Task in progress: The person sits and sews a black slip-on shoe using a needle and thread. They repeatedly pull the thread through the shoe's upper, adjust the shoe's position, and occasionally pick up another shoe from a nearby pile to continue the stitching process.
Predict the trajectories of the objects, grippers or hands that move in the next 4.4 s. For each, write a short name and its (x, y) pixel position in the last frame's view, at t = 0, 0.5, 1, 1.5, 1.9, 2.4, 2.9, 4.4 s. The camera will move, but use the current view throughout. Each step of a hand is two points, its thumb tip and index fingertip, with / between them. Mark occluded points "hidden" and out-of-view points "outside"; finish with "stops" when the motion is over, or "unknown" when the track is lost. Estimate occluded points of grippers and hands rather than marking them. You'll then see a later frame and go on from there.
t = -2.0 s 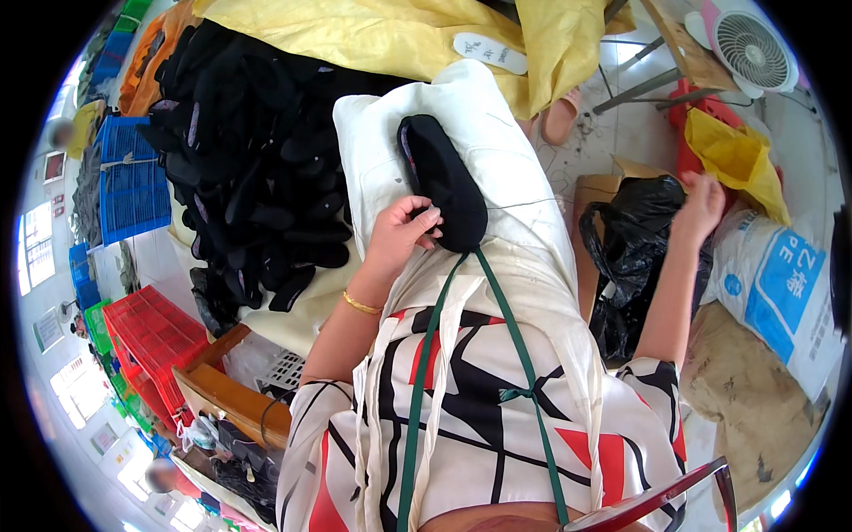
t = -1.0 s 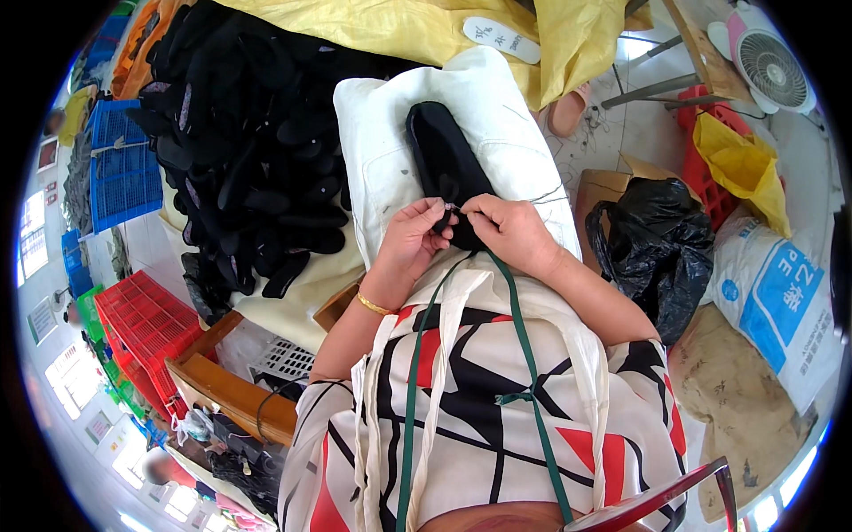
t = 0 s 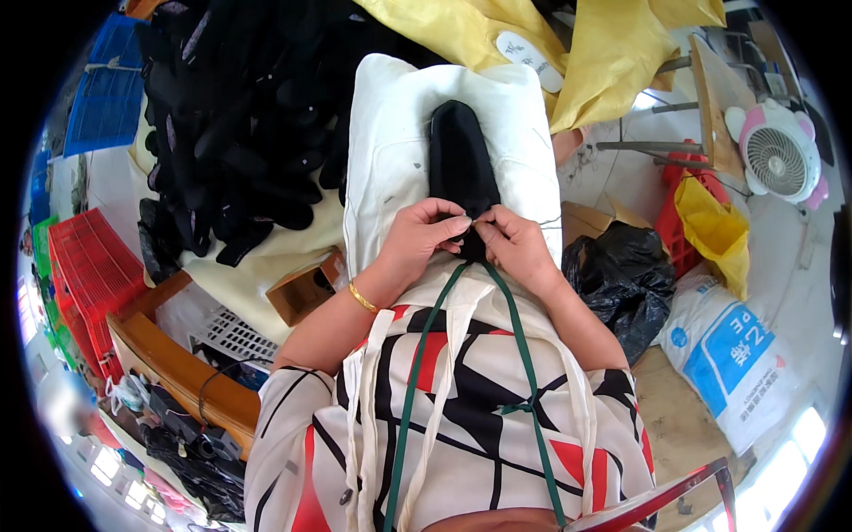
black slip-on shoe: (463, 176) (460, 173) (460, 172) (459, 172) (450, 173) (448, 177) stops
needle with black thread: (474, 221) (473, 219) (473, 217) (463, 207) (447, 197) (461, 217) (675, 242) (445, 239)
left hand: (462, 218)/(462, 213) (466, 219)/(467, 215) (464, 218)/(465, 213) (468, 223)/(468, 219) (448, 218)/(444, 217) (451, 239)/(447, 233) (437, 259)/(445, 248) (430, 258)/(436, 248)
right hand: (481, 228)/(477, 228) (483, 227)/(486, 227) (482, 230)/(481, 224) (485, 213)/(476, 197) (468, 205)/(461, 196) (468, 218)/(473, 214) (719, 234)/(712, 238) (465, 245)/(455, 238)

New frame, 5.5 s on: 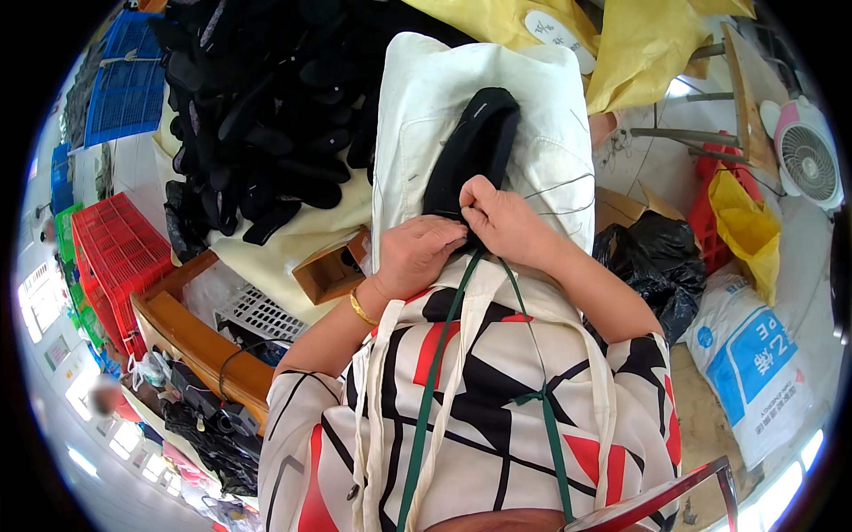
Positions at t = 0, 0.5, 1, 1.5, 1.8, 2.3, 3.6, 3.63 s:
needle with black thread: (463, 206) (477, 141) (804, 195) (466, 216) (467, 223) (467, 223) (450, 203) (450, 203)
left hand: (458, 241)/(461, 232) (456, 239)/(461, 227) (461, 233)/(463, 226) (450, 229)/(448, 215) (449, 230)/(447, 218) (445, 230)/(446, 218) (449, 235)/(456, 220) (448, 236)/(456, 220)
right hand: (469, 210)/(471, 202) (477, 144)/(473, 156) (823, 191)/(818, 193) (485, 222)/(479, 215) (483, 232)/(481, 226) (482, 232)/(480, 225) (463, 212)/(466, 209) (464, 211)/(468, 210)

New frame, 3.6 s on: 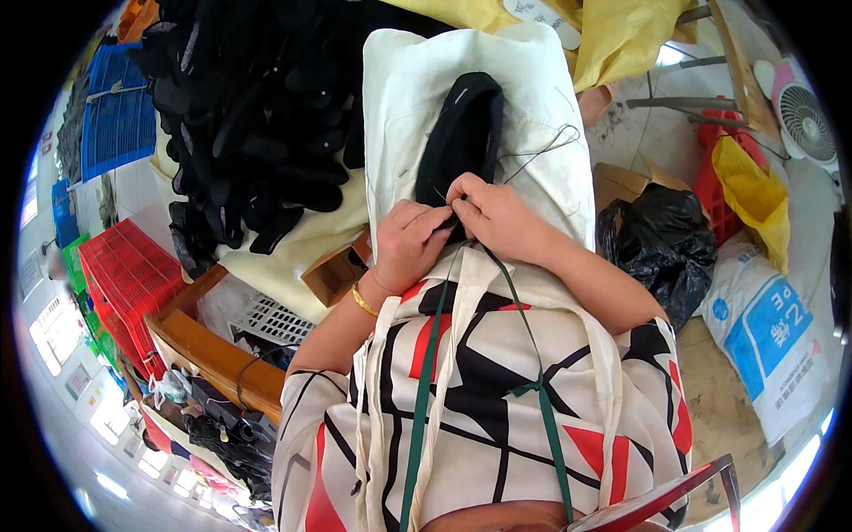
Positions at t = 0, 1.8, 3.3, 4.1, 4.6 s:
black slip-on shoe: (461, 150) (460, 154) (455, 156) (453, 160) (434, 169)
needle with black thread: (442, 196) (767, 75) (475, 139) (436, 116) (414, 104)
left hand: (445, 228)/(450, 212) (446, 222)/(449, 212) (447, 236)/(417, 225) (425, 78)/(423, 82) (413, 135)/(397, 132)

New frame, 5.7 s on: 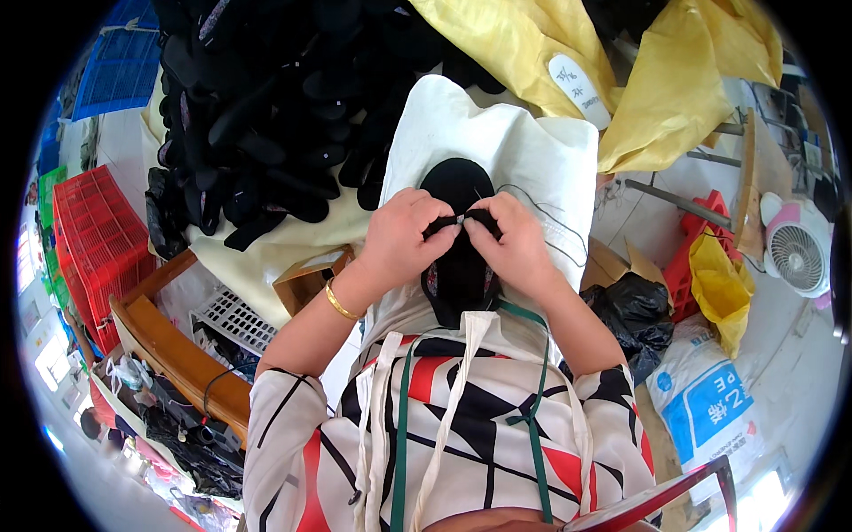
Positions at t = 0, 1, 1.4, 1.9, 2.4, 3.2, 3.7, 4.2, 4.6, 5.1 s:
needle with black thread: (465, 217) (516, 229) (522, 254) (569, 369) (463, 226) (458, 216) (455, 213) (450, 208) (451, 192) (520, 170)
left hand: (449, 228)/(444, 217) (449, 193)/(437, 199) (445, 192)/(431, 196) (486, 217)/(449, 198) (450, 198)/(435, 194) (446, 196)/(436, 197) (446, 196)/(442, 202) stops
right hand: (470, 225)/(476, 210) (560, 208)/(550, 245) (573, 245)/(552, 276) (577, 397)/(572, 392) (468, 240)/(465, 242) (469, 228)/(466, 223) (463, 227)/(467, 224) (457, 224)/(462, 216) (465, 205)/(468, 197) (528, 156)/(511, 167)

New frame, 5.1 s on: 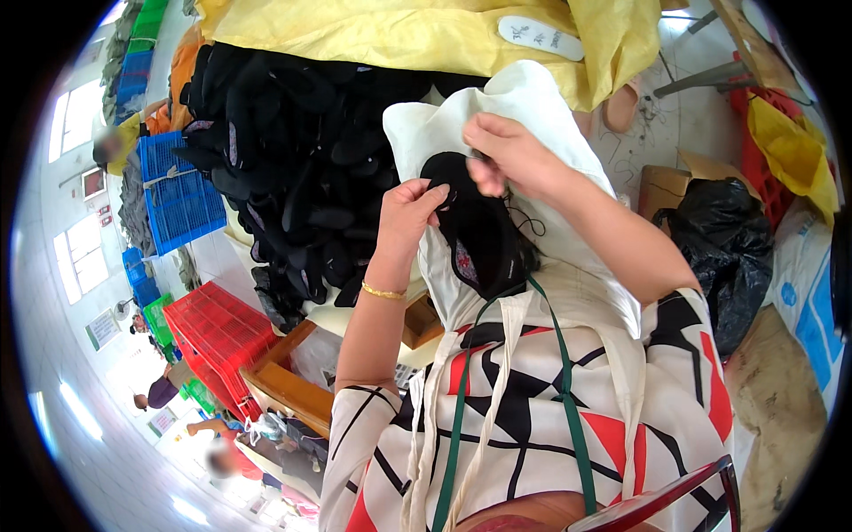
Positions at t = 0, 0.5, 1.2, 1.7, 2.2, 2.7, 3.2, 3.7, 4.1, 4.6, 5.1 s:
black slip-on shoe: (478, 226) (480, 222) (478, 227) (473, 239) (502, 260) (502, 265) (499, 265) (495, 277) (495, 275) (499, 268) (496, 268)
needle with black thread: (470, 138) (761, 127) (463, 129) (461, 207) (515, 264) (544, 227) (640, 225) (507, 230) (494, 227) (699, 172) (740, 188)
left hand: (445, 188)/(446, 193) (450, 185)/(448, 190) (462, 203)/(447, 177) (462, 197)/(459, 186) (509, 221)/(507, 212) (525, 217)/(515, 202) (513, 238)/(508, 241) (501, 238)/(495, 237) (504, 228)/(503, 233) (488, 227)/(490, 235) (509, 227)/(477, 237)
right hand: (465, 123)/(464, 140) (778, 114)/(778, 111) (461, 115)/(462, 131) (484, 163)/(492, 182) (527, 232)/(545, 254) (555, 219)/(549, 212) (653, 228)/(646, 220) (523, 226)/(524, 226) (507, 225)/(504, 219) (727, 166)/(725, 177) (754, 191)/(750, 196)

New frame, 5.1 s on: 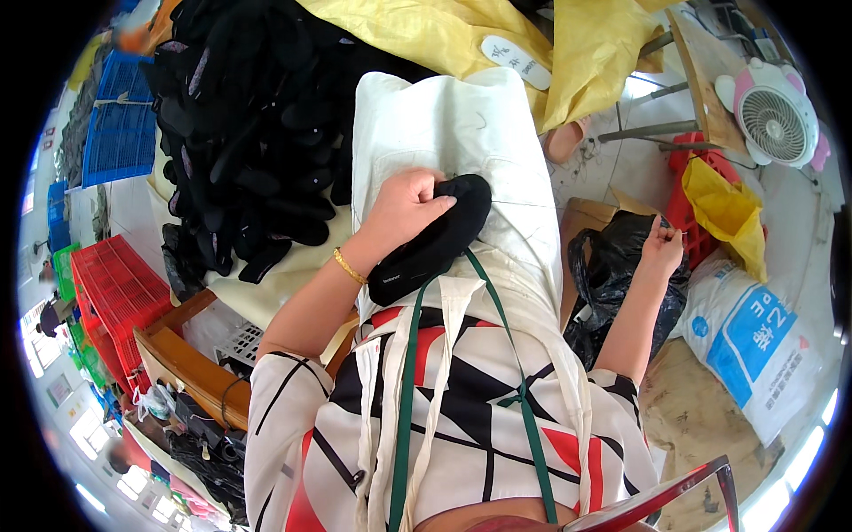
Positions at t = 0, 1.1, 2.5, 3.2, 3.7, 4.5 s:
needle with black thread: (664, 223) (466, 232) (546, 175) (702, 210) (784, 242) (494, 191)
left hand: (453, 203)/(420, 207) (462, 216)/(450, 225) (442, 208)/(437, 208) (448, 205)/(439, 206) (455, 198)/(446, 199) (443, 183)/(442, 188)
right hand: (678, 228)/(673, 231) (466, 252)/(469, 243) (563, 158)/(559, 166) (727, 218)/(720, 219) (796, 235)/(790, 237) (481, 218)/(500, 211)

